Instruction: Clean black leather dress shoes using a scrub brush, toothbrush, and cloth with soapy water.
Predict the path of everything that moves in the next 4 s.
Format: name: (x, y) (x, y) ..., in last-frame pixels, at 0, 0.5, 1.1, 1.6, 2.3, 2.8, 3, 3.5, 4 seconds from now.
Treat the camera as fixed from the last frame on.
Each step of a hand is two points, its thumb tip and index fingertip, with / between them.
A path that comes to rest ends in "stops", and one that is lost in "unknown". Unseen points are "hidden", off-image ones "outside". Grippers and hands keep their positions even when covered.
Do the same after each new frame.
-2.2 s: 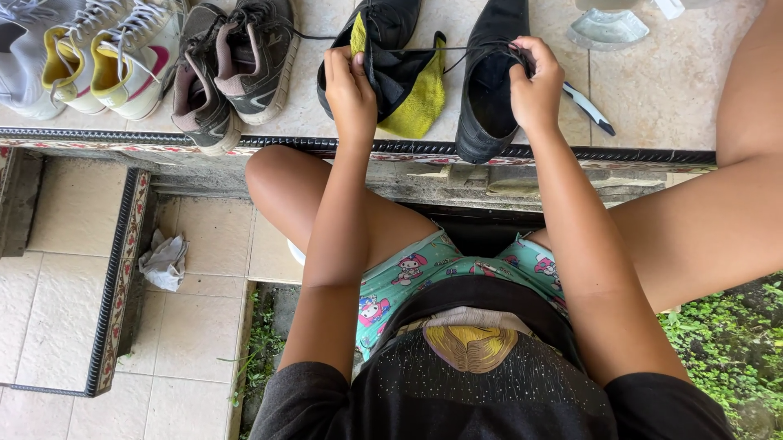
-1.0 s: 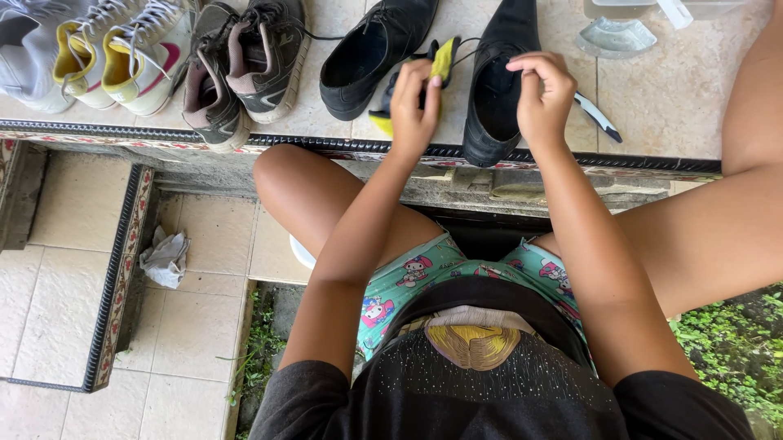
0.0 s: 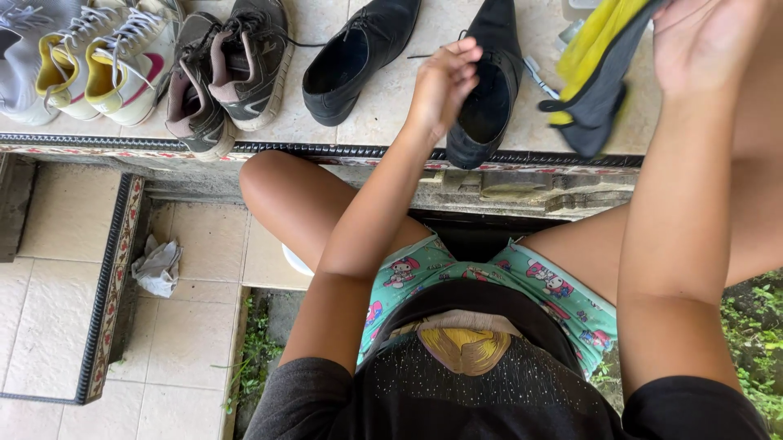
yellow and dark grey cloth: (599, 71) (530, 74) (531, 86) (527, 94) (538, 96) (540, 96) (536, 81) (540, 72) (536, 68)
black leather dress shoe: (488, 83) (486, 66) (483, 59) (485, 66) (496, 61) (494, 65) (488, 51) (490, 41) (479, 34)
left hand: (457, 54)/(476, 44) (450, 78)/(475, 67) (447, 82)/(474, 69) (441, 83)/(463, 76) (448, 84)/(479, 67) (441, 68)/(476, 56) (441, 76)/(474, 61) (439, 71)/(470, 56) (445, 65)/(471, 55)
right hand: outside (542, 61)/(543, 53) (454, 74)/(459, 93) (442, 78)/(461, 103) (445, 80)/(468, 91) (451, 72)/(476, 88) (448, 68)/(474, 85) (441, 51)/(469, 70) (436, 57)/(466, 80)

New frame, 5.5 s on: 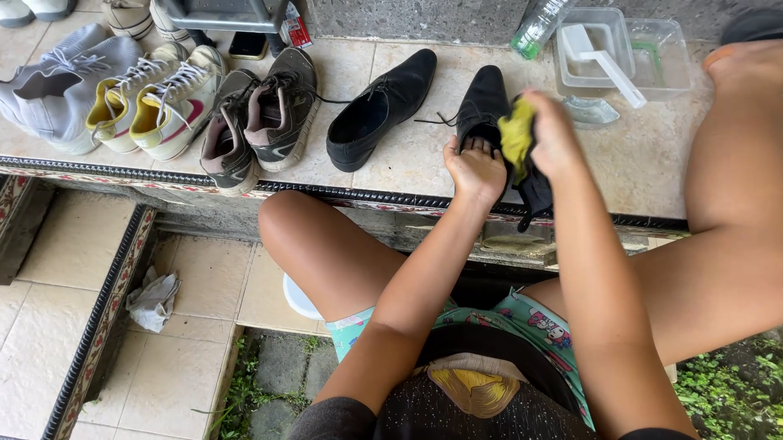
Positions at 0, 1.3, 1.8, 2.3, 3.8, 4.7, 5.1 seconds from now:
yellow and dark grey cloth: (525, 153) (537, 173) (541, 175) (539, 165) (413, 144) stops
black leather dress shoe: (482, 126) (486, 147) (489, 148) (489, 146) (489, 145) (483, 126) (489, 117)
white long-handled scrub brush: (603, 61) (603, 61) (603, 61) (603, 61) (603, 61) outside outside
left hand: (449, 130)/(471, 124) (485, 131)/(516, 104) (508, 119)/(513, 125) (485, 132)/(500, 112) (474, 137)/(474, 124) (479, 132)/(487, 112) (486, 113)/(490, 104)
right hand: (529, 94)/(524, 101) (527, 167)/(538, 144) (518, 177)/(529, 145) (528, 186)/(532, 148) (625, 147)/(643, 133) (641, 106)/(644, 89) (647, 105)/(646, 85)

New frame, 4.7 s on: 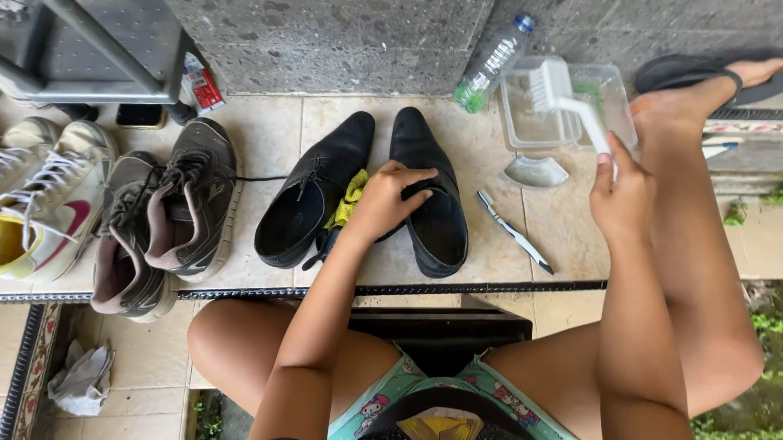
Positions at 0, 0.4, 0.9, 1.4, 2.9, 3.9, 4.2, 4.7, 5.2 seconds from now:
black leather dress shoe: (429, 192) (436, 179) (439, 177) (440, 181) (439, 184) (438, 181) (442, 182) stops
white long-handled scrub brush: (577, 110) (587, 95) (582, 112) (648, 107) (614, 174) (592, 163) (600, 159) (576, 178) (514, 193)
left hand: (425, 199)/(433, 174) (432, 176)/(436, 163) (435, 177)/(439, 162) (435, 177)/(438, 164) (436, 184)/(439, 170) (436, 181)/(438, 173) (442, 174)/(441, 169) stops
right hand: (606, 161)/(610, 139) (613, 159)/(613, 134) (620, 161)/(621, 136) (641, 158)/(653, 136) (686, 201)/(682, 191) (644, 164)/(657, 161) (674, 162)/(686, 165) (665, 171)/(676, 168) (554, 220)/(583, 220)

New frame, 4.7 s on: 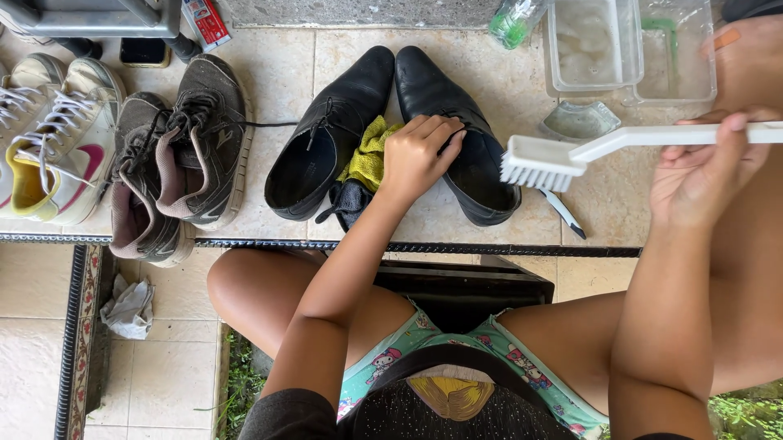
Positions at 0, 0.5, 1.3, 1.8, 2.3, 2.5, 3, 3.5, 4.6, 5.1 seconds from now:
white long-handled scrub brush: (624, 138) (554, 180) (518, 187) (513, 208) (505, 182) (517, 198) (482, 185) (480, 214) (478, 207) (512, 174)
right hand: (735, 119)/(750, 113) (589, 188)/(625, 188) (545, 209)/(557, 218) (545, 227)/(547, 240) (532, 202)/(528, 215) (544, 217)/(541, 230) (490, 207)/(493, 216) (487, 243)/(491, 253) (490, 231)/(496, 246) (533, 180)/(549, 188)

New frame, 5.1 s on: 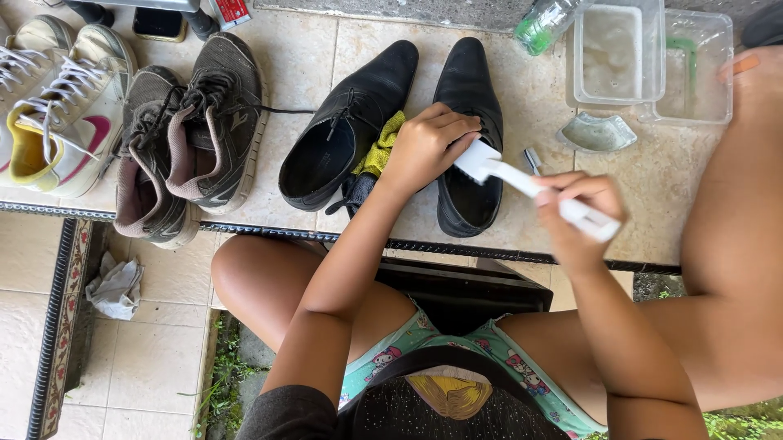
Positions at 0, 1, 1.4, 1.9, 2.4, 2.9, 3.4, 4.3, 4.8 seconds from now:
white long-handled scrub brush: (524, 182) (493, 146) (507, 123) (502, 137) (488, 145) (486, 147) (520, 124) (517, 179) (531, 198)
right hand: (544, 189)/(559, 199) (507, 58)/(492, 68) (521, 44)/(507, 54) (518, 45)/(503, 54) (496, 57)/(482, 63) (494, 56)/(480, 63) (540, 70)/(531, 55) (531, 210)/(539, 212) (549, 229)/(556, 239)

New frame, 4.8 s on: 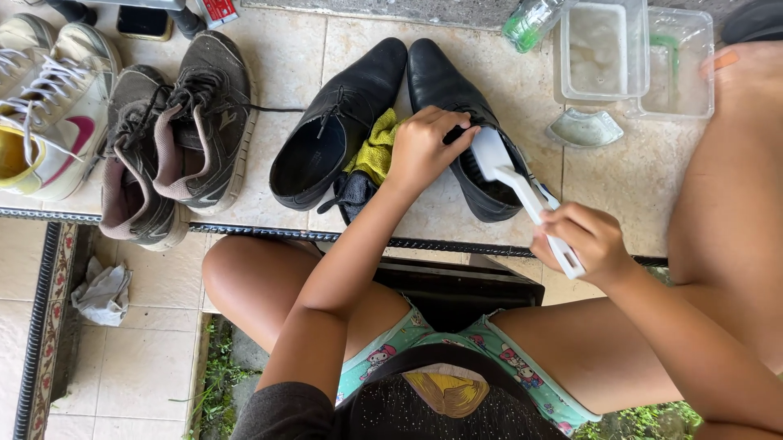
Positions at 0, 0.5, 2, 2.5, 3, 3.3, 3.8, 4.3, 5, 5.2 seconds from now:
white long-handled scrub brush: (522, 193) (510, 165) (509, 170) (534, 202) (647, 152) (738, 68) (727, 60) (628, 83) (622, 88) (622, 88)
right hand: (541, 224)/(548, 233) (519, 177)/(523, 183) (521, 191)/(528, 186) (556, 233)/(565, 230) (739, 170)/(756, 162) outside (755, 101)/(768, 101) (645, 105)/(653, 109) (509, 141)/(502, 123) (488, 135)/(486, 123)

